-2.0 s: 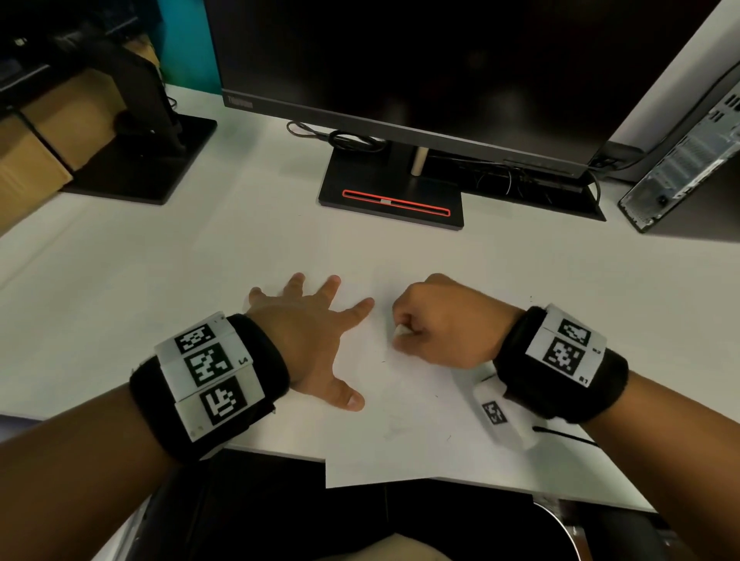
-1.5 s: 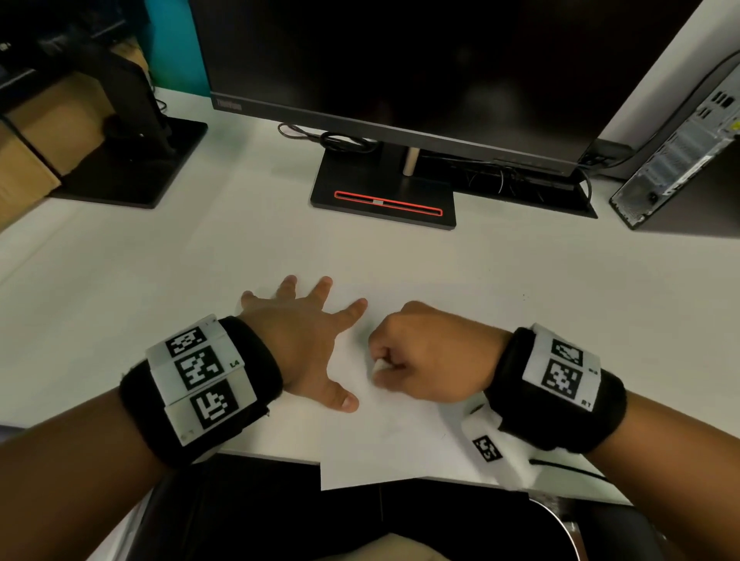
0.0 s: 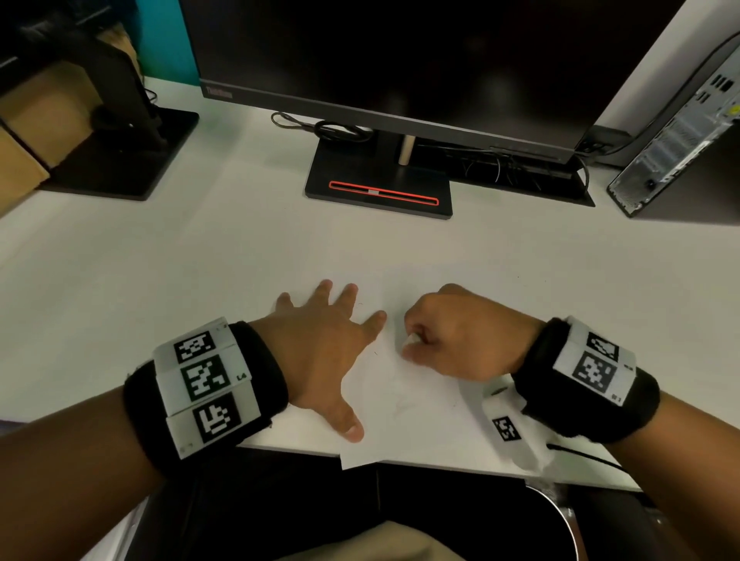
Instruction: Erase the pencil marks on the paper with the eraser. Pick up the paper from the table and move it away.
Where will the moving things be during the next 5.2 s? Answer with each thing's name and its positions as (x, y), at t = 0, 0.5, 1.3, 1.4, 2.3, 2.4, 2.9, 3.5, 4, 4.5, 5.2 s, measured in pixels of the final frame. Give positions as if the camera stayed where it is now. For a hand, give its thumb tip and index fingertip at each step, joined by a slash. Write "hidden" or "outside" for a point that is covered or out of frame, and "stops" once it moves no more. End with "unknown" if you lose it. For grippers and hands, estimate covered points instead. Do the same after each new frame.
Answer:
white paper sheet: (425, 361) (425, 361) (425, 361) (425, 361) (425, 361) (425, 361) (425, 361) (425, 361) (425, 361) (426, 355) (500, 215)
small white eraser: (410, 340) (387, 378) (418, 362) (401, 397) (430, 381) (416, 406) (457, 347) (482, 328) (440, 311) (494, 294) (600, 221)
left hand: (357, 437)/(382, 310) (357, 439)/(381, 309) (359, 437)/(380, 308) (358, 437)/(380, 308) (360, 438)/(380, 309) (360, 438)/(380, 309) (365, 435)/(382, 307) (369, 347)/(391, 284) (373, 350)/(393, 289) (371, 353)/(378, 254) (403, 206)/(404, 89)
right hand: (402, 342)/(435, 348) (384, 376)/(416, 380) (405, 366)/(441, 376) (391, 399)/(428, 409) (415, 386)/(449, 397) (406, 408)/(444, 422) (445, 350)/(482, 368) (476, 330)/(499, 358) (431, 313)/(452, 328) (488, 291)/(512, 317) (609, 224)/(589, 222)

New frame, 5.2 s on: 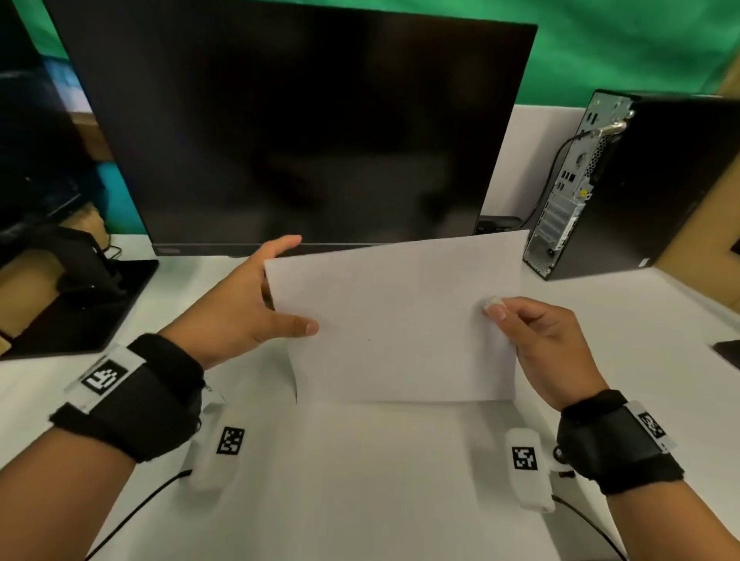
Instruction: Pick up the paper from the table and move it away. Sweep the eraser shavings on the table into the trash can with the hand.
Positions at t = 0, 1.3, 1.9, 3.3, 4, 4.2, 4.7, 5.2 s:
white paper sheet: (399, 322) (383, 277) (197, 282) (111, 371) stops
small white eraser: (491, 305) (474, 316) (319, 291) (115, 395) stops
dark eraser shavings: hidden hidden hidden hidden (430, 404) (434, 410) (454, 438) (454, 438)
left hand: (320, 328)/(307, 238) (303, 307)/(286, 261) (139, 340)/(135, 320) unknown
right hand: (493, 310)/(480, 309) (479, 318)/(469, 318) (319, 291)/(322, 308) unknown

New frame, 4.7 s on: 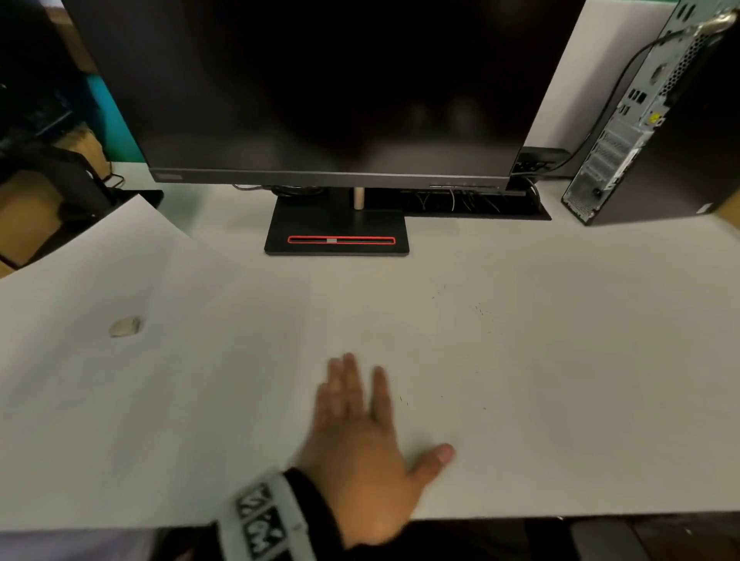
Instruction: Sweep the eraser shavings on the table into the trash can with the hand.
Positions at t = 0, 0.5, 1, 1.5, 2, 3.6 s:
dark eraser shavings: (468, 370) (468, 370) (468, 370) (491, 379) (516, 389) (516, 389)

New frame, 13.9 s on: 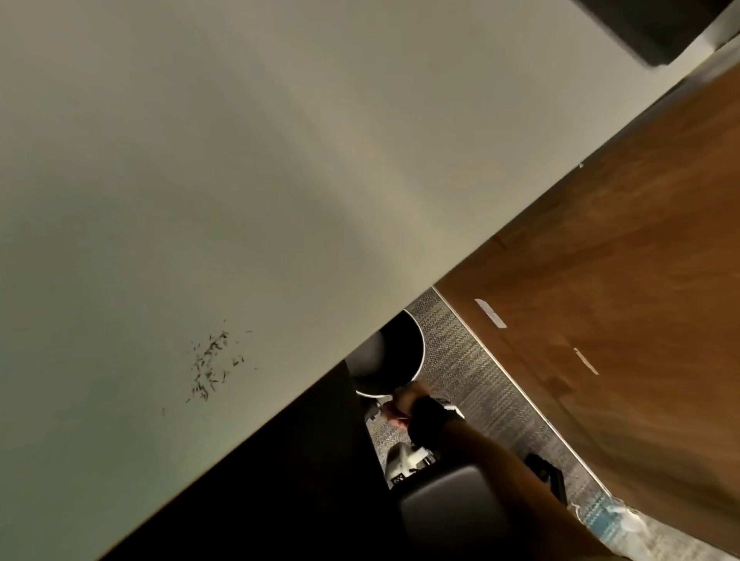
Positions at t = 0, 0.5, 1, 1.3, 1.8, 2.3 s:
round metal trash can: (385, 353) (403, 342) (414, 350) (398, 403) (400, 414) (443, 404)
right hand: (399, 398)/(390, 406) (438, 358)/(428, 368) (501, 349)/(504, 394) (499, 383)/(508, 428) (482, 399)/(487, 438) (483, 404)/(487, 457)

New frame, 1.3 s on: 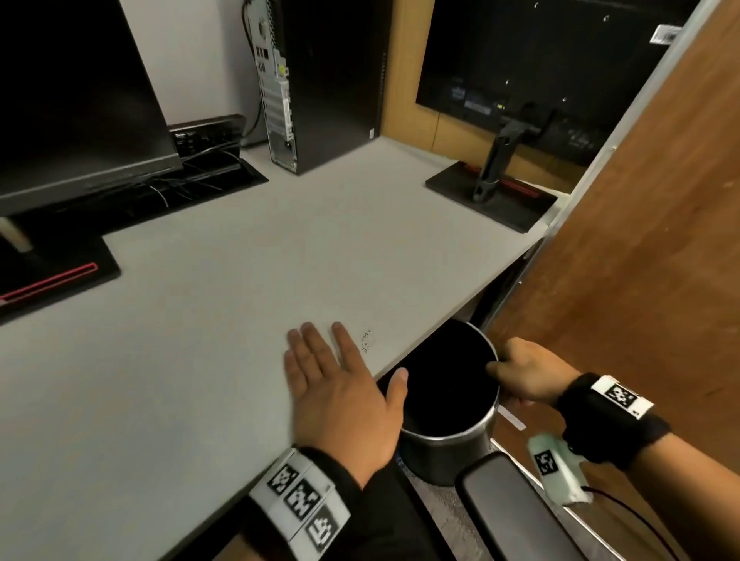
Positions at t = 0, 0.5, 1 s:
round metal trash can: (445, 396) (447, 390) (468, 373)
left hand: (398, 365)/(330, 322) (443, 369)/(394, 312) (482, 395)/(457, 335)

